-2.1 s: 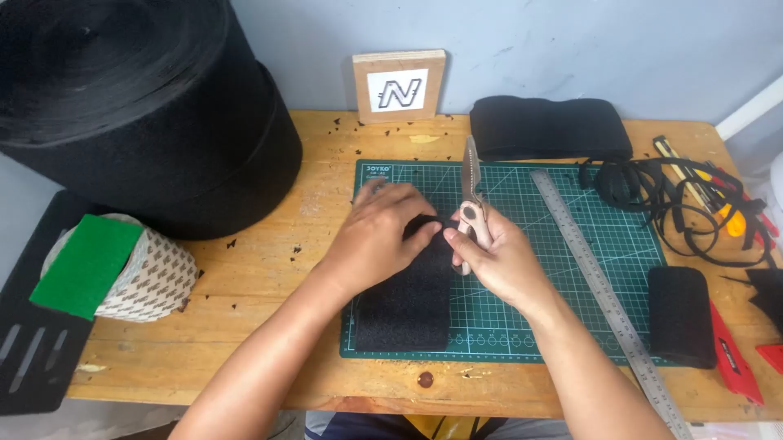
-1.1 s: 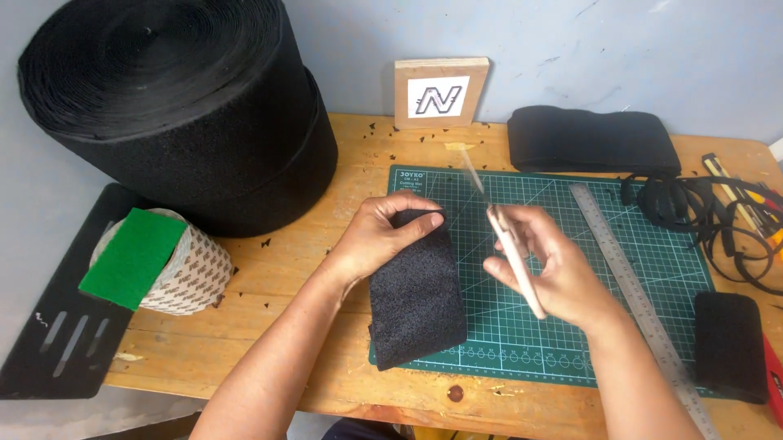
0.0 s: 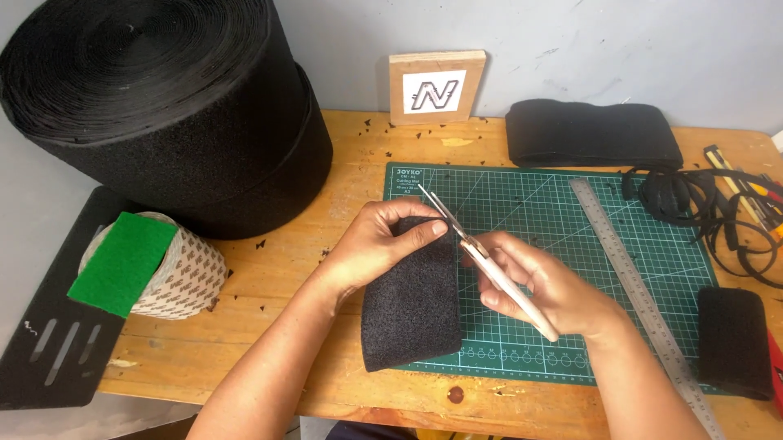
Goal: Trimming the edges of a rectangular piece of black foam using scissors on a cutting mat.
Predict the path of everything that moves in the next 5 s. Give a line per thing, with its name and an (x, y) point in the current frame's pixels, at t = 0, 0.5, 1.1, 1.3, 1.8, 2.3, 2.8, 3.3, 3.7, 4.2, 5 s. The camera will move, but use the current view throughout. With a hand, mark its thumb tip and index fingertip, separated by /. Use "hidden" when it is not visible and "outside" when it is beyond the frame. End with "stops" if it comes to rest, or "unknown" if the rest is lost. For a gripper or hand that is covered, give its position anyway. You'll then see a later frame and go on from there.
right hand: (476, 297)/(458, 254) (470, 292)/(464, 238) (467, 289)/(465, 231) (465, 288)/(465, 230) (463, 289)/(463, 232) (462, 292)/(464, 235) (461, 293)/(462, 239) (461, 294)/(462, 240) (463, 291)/(462, 241) (462, 289)/(463, 238) (461, 291)/(459, 247)

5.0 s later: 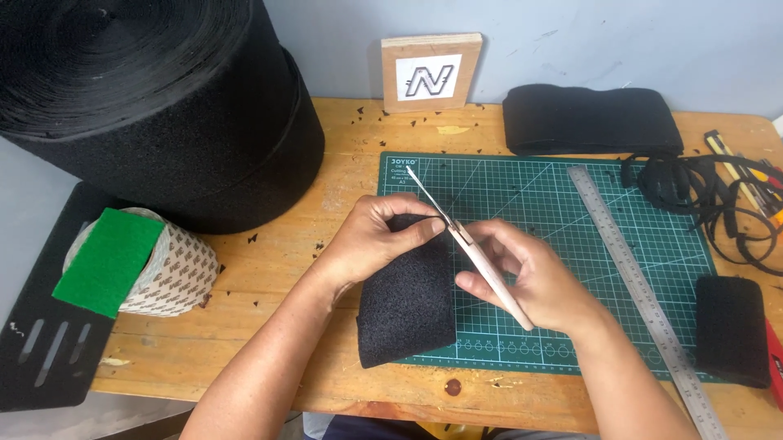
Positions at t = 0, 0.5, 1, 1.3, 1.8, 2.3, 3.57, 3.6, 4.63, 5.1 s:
scissors with pale pink handles: (461, 237) (476, 236) (473, 242) (470, 246) (468, 240) (489, 206) (492, 206) (491, 207) (475, 216) (492, 208)
rectangular black foam piece: (407, 290) (407, 290) (407, 291) (407, 292) (407, 290) (426, 295) (430, 267) (430, 267) (426, 275) (416, 268)
left hand: (443, 227)/(449, 215) (442, 225)/(450, 214) (444, 227)/(452, 217) (446, 231)/(452, 224) (445, 227)/(452, 222) (465, 241)/(474, 217) (438, 214)/(447, 202) (439, 215)/(447, 201) (450, 218)/(457, 210) (440, 204)/(447, 199)
right hand: (457, 284)/(455, 239) (474, 285)/(466, 238) (473, 290)/(464, 243) (471, 293)/(461, 247) (469, 289)/(461, 243) (464, 255)/(474, 220) (465, 251)/(479, 220) (466, 250)/(480, 219) (452, 258)/(467, 226) (467, 252)/(482, 212)

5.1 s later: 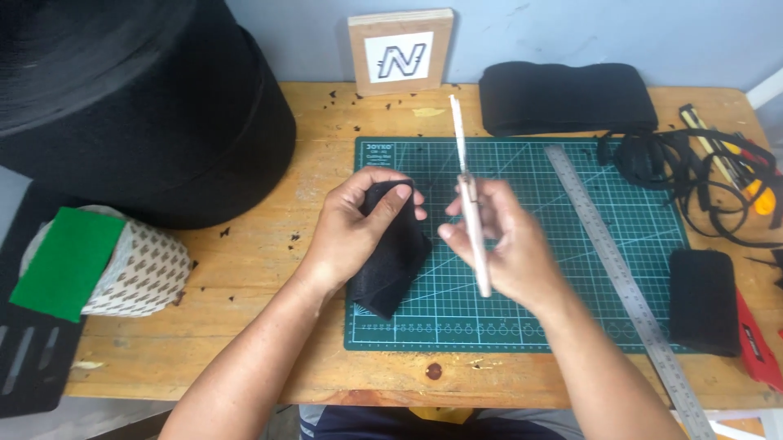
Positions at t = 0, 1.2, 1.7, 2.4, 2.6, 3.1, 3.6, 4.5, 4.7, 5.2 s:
scissors with pale pink handles: (467, 191) (443, 213) (441, 213) (438, 214) stops
left hand: (413, 189)/(420, 183) (419, 196)/(424, 188) (414, 195)/(417, 187) (414, 197)/(417, 190) (414, 197)/(417, 190) (415, 199)/(420, 193) (415, 198)/(417, 198) (419, 200)/(418, 203) stops
right hand: (444, 236)/(457, 196) (431, 254)/(440, 201) (431, 252)/(440, 202) (424, 253)/(436, 205) (425, 252)/(437, 205) (426, 255)/(434, 208) (426, 254)/(434, 209) (423, 258)/(429, 213) stops

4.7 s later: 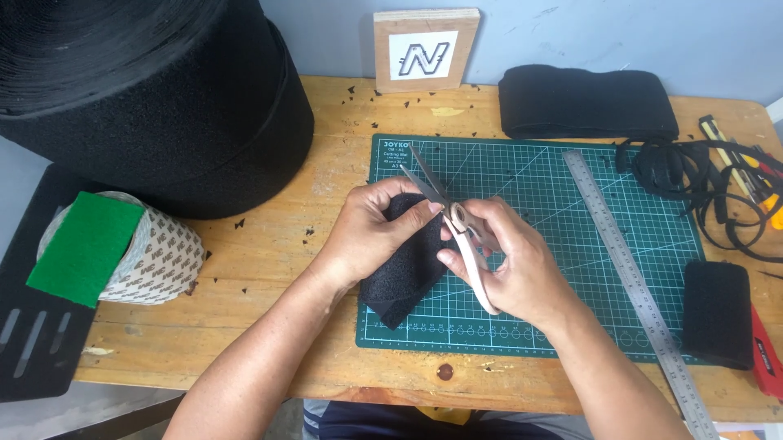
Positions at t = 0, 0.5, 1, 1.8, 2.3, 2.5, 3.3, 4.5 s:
scissors with pale pink handles: (456, 220) (457, 220) (458, 220) (486, 197) (566, 167) (614, 154) (567, 165) (478, 198)
rectangular black foam piece: (405, 265) (403, 266) (404, 266) (417, 261) (462, 235) (468, 223) (384, 218) (414, 240)
left hand: (439, 200)/(438, 204) (440, 202)/(439, 204) (438, 204)/(440, 203) (452, 212)/(456, 196) (422, 195)/(435, 186) (391, 194)/(399, 199) (384, 163)/(384, 151) (437, 205)/(446, 194)
right hand: (439, 259)/(448, 215) (437, 262)/(445, 216) (439, 264)/(447, 217) (461, 245)/(471, 211) (504, 208)/(540, 169) (550, 191)/(584, 163) (532, 206)/(554, 178) (450, 238)/(463, 211)

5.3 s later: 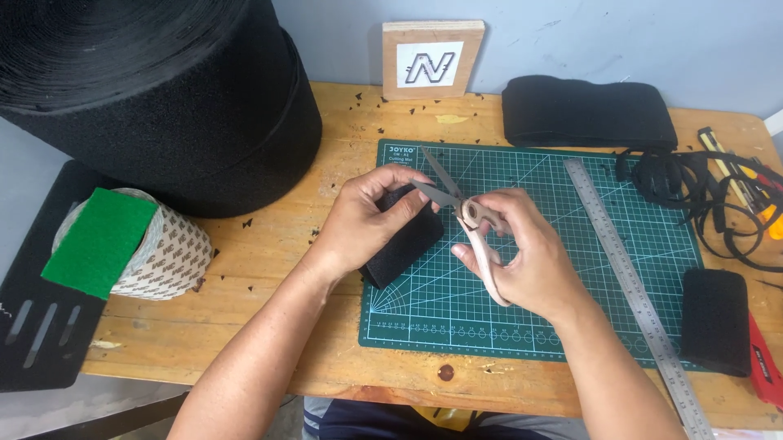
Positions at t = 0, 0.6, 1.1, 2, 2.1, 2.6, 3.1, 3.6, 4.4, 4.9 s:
rectangular black foam piece: (405, 242) (404, 250) (400, 256) stops
left hand: (428, 194)/(434, 180) (431, 203)/(438, 185) (434, 206)/(439, 187) (434, 208)/(441, 191) (433, 208)/(441, 191) (433, 209)/(438, 192) (431, 209)/(438, 193) (433, 211)/(441, 193) (436, 210)/(444, 197) (435, 211)/(442, 202)
right hand: (458, 248)/(469, 206) (453, 251)/(465, 208) (449, 252)/(462, 211) stops

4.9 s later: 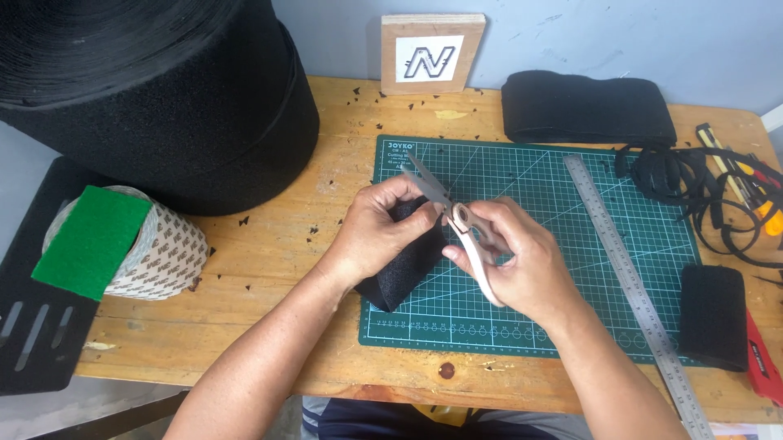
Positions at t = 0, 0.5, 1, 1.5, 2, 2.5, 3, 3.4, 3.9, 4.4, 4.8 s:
scissors with pale pink handles: (460, 219) (493, 198) (534, 177) (501, 190) (486, 199) (471, 209) (464, 215) stops
rectangular black foam piece: (405, 259) (412, 255) (447, 220) (425, 222) (408, 238) (405, 239) (406, 245) stops
left hand: (437, 208)/(444, 200) (441, 207)/(448, 197) (448, 228)/(443, 197) (414, 181)/(421, 168) (430, 192)/(432, 175) (427, 193)/(431, 178) (433, 199)/(437, 188) (434, 202)/(441, 187) (433, 207)/(441, 188) stops
right hand: (450, 255)/(461, 214) (463, 242)/(476, 204) (492, 212)/(514, 189) (468, 226)/(483, 203) (457, 240)/(471, 206) (456, 249)/(467, 204) stops

